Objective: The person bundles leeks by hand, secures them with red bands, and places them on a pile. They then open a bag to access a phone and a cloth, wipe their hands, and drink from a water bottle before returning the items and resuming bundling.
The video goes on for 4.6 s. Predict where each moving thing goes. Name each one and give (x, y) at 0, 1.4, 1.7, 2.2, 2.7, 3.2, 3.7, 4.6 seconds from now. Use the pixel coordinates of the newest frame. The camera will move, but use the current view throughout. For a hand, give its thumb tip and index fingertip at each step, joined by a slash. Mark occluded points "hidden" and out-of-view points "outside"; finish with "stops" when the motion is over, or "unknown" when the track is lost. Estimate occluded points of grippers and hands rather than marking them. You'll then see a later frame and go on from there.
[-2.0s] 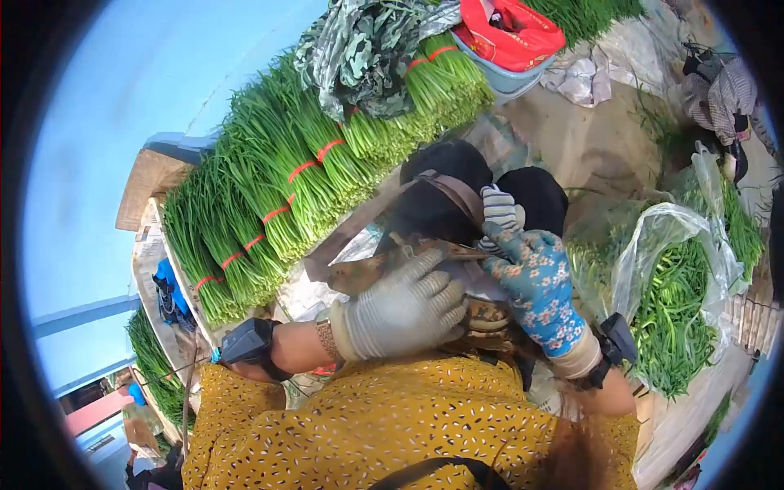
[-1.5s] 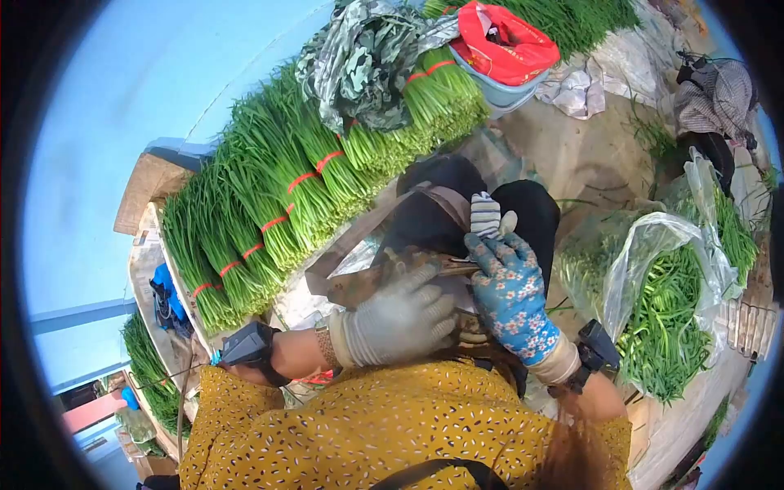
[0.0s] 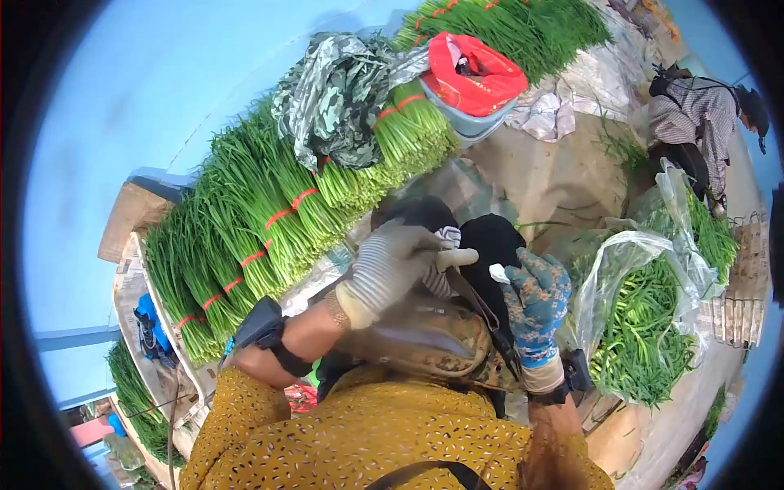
striped cloth: (441, 260) (467, 65) (471, 77) stops
white tissue: (499, 273) (537, 159) (535, 138) (470, 198) (449, 230) (464, 224) (463, 216) (464, 224)
left hand: (437, 258)/(440, 250) (474, 63)/(471, 64) (516, 111)/(520, 106) (464, 202)/(480, 190) (455, 236)/(464, 223) (458, 226)/(474, 226) (451, 219)/(470, 218) (445, 213)/(474, 211)
right hand: (505, 283)/(509, 271) (537, 164)/(543, 155) (540, 147)/(545, 134) (501, 208)/(498, 181) (465, 235)/(459, 222) (469, 232)/(464, 208) (496, 228)/(508, 209) (481, 235)/(483, 220)

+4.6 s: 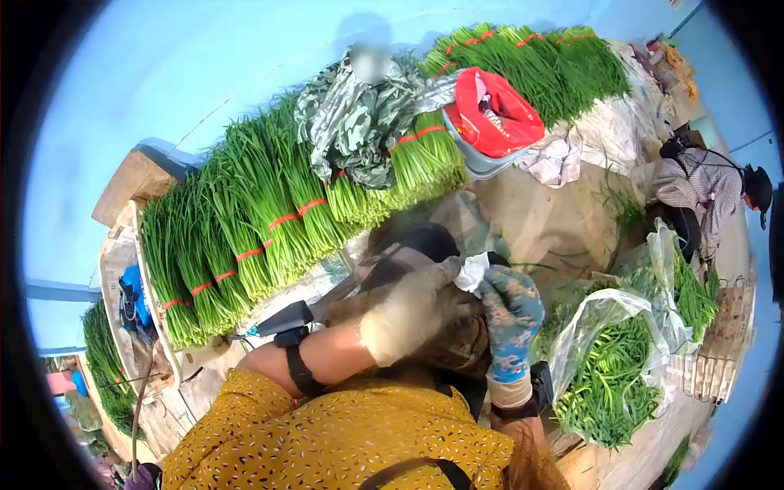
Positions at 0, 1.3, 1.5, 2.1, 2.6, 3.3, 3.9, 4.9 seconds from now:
left hand: (458, 262)/(482, 263) (461, 266)/(479, 257) (465, 264)/(483, 261) (458, 259)/(475, 265) (450, 244)/(467, 249) (456, 245)/(470, 253) (450, 267)/(463, 252) (446, 268)/(455, 252)
right hand: (484, 284)/(488, 272) (487, 278)/(497, 263) (482, 279)/(494, 258) (485, 282)/(489, 272) (480, 311)/(486, 304) (473, 298)/(488, 291) (469, 295)/(491, 278) (480, 299)/(493, 278)

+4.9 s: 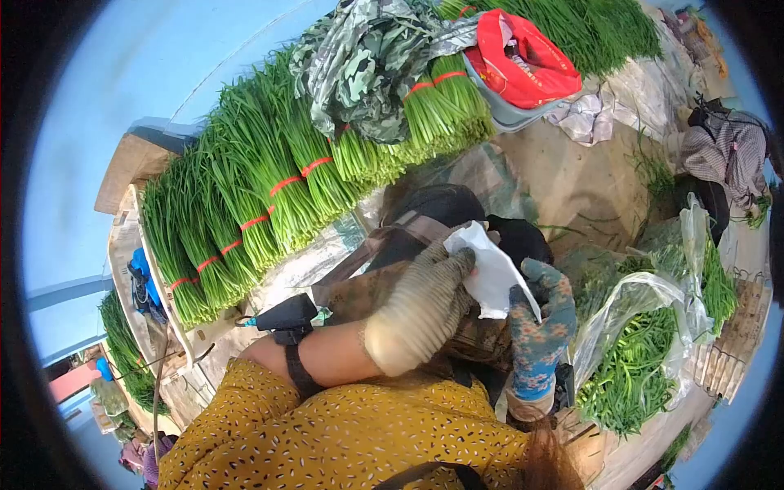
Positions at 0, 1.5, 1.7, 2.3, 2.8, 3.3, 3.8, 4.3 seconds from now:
camouflage waist bag: (453, 336) (453, 336) (453, 336) (453, 336) (453, 336) (445, 337) (458, 311) (487, 339)
white tissue: (492, 272) hidden hidden (562, 283) (497, 261) (504, 259) (439, 306) (610, 350)
left hand: (469, 251)/(481, 228) (559, 275)/(581, 276) (558, 287)/(580, 285) (528, 267)/(549, 274) (492, 271)/(502, 241) (435, 301)/(444, 256) (434, 325)/(452, 299) (425, 351)/(462, 315)
right hand: (509, 290)/(528, 265) (583, 342)/(595, 305) (583, 348)/(596, 308) (577, 322)/(589, 284) (509, 297)/(528, 255) (530, 287)/(538, 269) (465, 347)/(461, 329) (609, 381)/(618, 370)

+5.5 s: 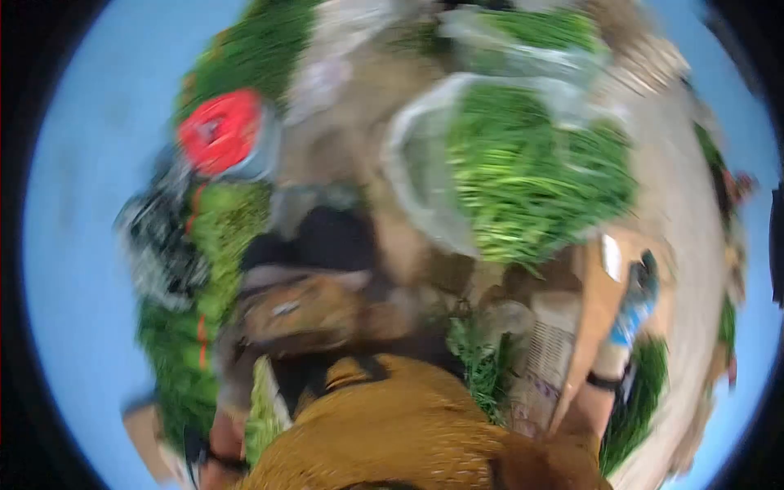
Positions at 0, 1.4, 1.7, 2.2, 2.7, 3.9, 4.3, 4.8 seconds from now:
camouflage waist bag: (300, 314) (274, 306) (182, 172) (181, 41) (217, 120) (232, 136) (239, 137) (231, 136)
left hand: (256, 345)/(250, 334) (232, 322)/(224, 311) (83, 202)/(105, 179) (197, 134)/(205, 122) (196, 168)/(196, 163) (212, 158)/(212, 148) (224, 155)/(228, 142) (226, 156)/(230, 144)
right hand: (627, 268)/(641, 257) (337, 333)/(296, 287) (244, 218)/(246, 178) (221, 54)/(215, 56) (220, 100)/(218, 100) (218, 124)/(221, 118) (217, 125)/(221, 119) (219, 112)/(218, 99)

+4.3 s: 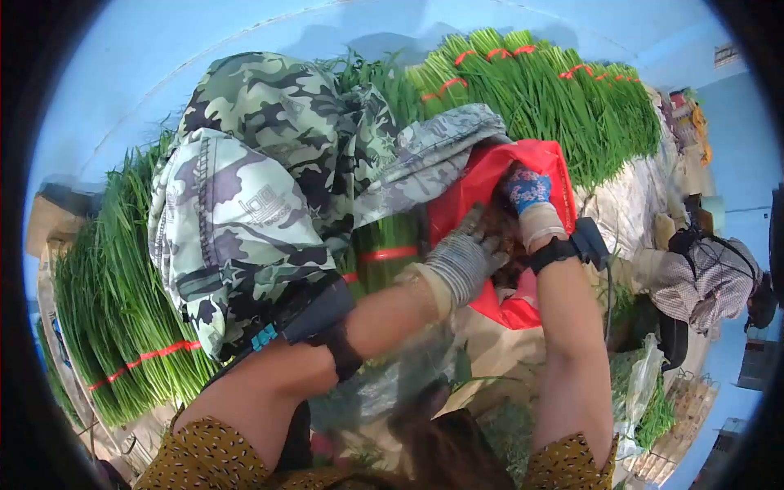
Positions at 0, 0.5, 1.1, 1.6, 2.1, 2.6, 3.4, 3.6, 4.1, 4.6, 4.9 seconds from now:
clear plastic water bottle: hidden (538, 226) (658, 488) hidden hidden hidden hidden hidden hidden hidden outside
left hand: (481, 269)/(502, 254) (479, 271)/(497, 254) (544, 428)/(582, 337) outside outside outside unknown
right hand: (503, 170)/(511, 168) (550, 216)/(570, 203) unknown

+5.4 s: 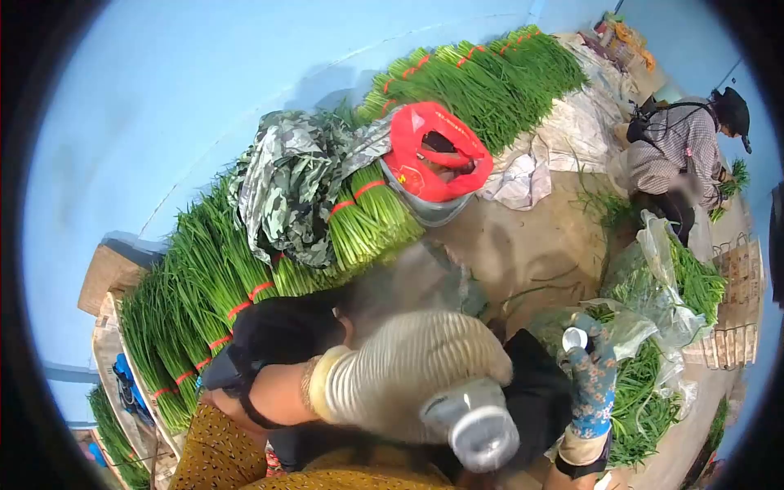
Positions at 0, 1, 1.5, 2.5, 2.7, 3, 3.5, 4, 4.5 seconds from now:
clear plastic water bottle: (468, 414) outside outside hidden hidden hidden hidden hidden hidden
white bottle cap: (575, 339) (565, 396) (567, 395) hidden hidden hidden hidden hidden hidden
left hand: (463, 420)/(501, 377) outside unknown
right hand: (568, 354)/(576, 322) (549, 410)/(570, 375) (552, 408)/(567, 376) (535, 426)/(554, 390) (537, 427)/(557, 390) (536, 432)/(555, 394) (534, 438)/(552, 403) (532, 432)/(548, 398) (529, 438)/(546, 401)

